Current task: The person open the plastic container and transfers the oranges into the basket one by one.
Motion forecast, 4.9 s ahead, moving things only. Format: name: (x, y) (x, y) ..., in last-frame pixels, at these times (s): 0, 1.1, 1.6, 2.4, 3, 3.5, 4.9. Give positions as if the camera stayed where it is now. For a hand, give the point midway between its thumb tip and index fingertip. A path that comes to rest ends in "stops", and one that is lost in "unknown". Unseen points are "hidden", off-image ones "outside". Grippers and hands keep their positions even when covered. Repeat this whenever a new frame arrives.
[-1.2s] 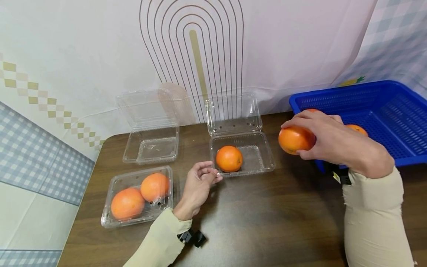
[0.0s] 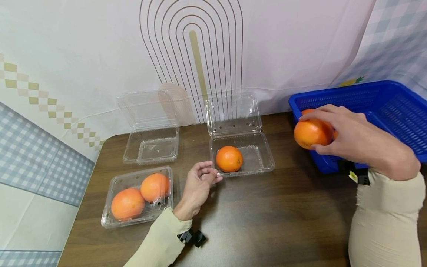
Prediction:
orange: (312, 133) (327, 132) (330, 132) (335, 135) (337, 138) (337, 139) (335, 146)
right hand: (306, 135) (322, 133) (325, 134) (333, 134) (334, 137) (335, 138) (332, 143)

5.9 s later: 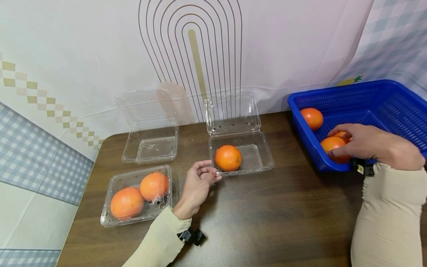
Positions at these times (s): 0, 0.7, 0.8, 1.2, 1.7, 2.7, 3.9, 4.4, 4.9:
orange: (335, 149) (334, 149) (333, 149) (325, 137) stops
right hand: (332, 145) (334, 140) (334, 139) (332, 135) (328, 132) (315, 128) (289, 130) (281, 131) (277, 133)

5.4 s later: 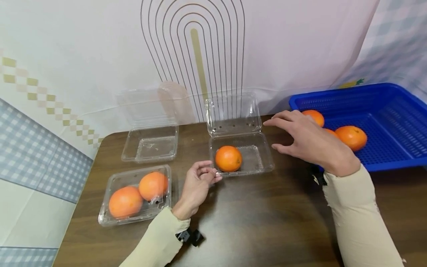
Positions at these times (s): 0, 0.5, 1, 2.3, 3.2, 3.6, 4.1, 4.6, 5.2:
right hand: (270, 136) (265, 137) (258, 140) (246, 145) (239, 149) (235, 152) (229, 156) (225, 159) (225, 157)

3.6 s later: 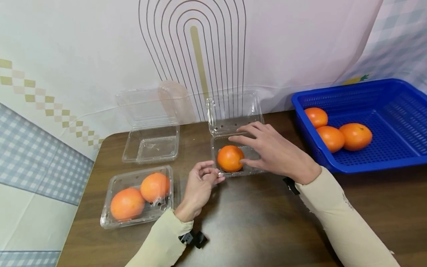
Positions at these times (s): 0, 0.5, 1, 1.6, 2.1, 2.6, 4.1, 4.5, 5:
right hand: (237, 152) (231, 156) (227, 159) (227, 157) (226, 162) (226, 162) (226, 160) stops

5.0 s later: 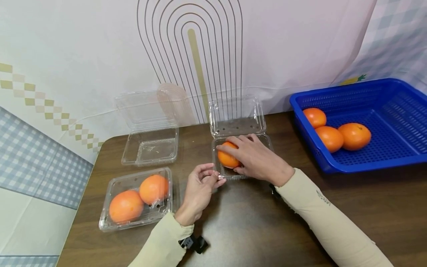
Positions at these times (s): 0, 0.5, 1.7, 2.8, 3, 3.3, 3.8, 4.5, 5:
orange: (230, 155) (233, 154) (237, 153) (240, 151) (241, 151) (243, 150) (246, 148) (250, 146) (251, 146)
right hand: (227, 160) (229, 160) (234, 158) (237, 157) (238, 156) (239, 156) (242, 155) (246, 152) (247, 151)

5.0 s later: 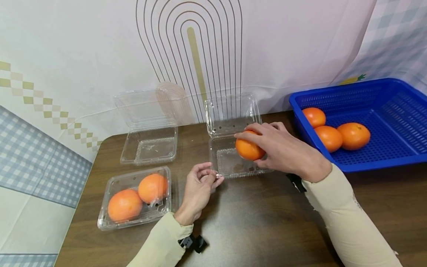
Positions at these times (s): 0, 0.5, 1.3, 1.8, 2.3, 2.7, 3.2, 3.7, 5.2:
orange: (250, 145) (253, 145) (257, 143) (260, 142) (263, 140) (267, 139) (272, 138) (277, 137) (295, 132)
right hand: (246, 151) (247, 150) (251, 149) (255, 145) (258, 144) (261, 142) (266, 141) (270, 140) (288, 134)

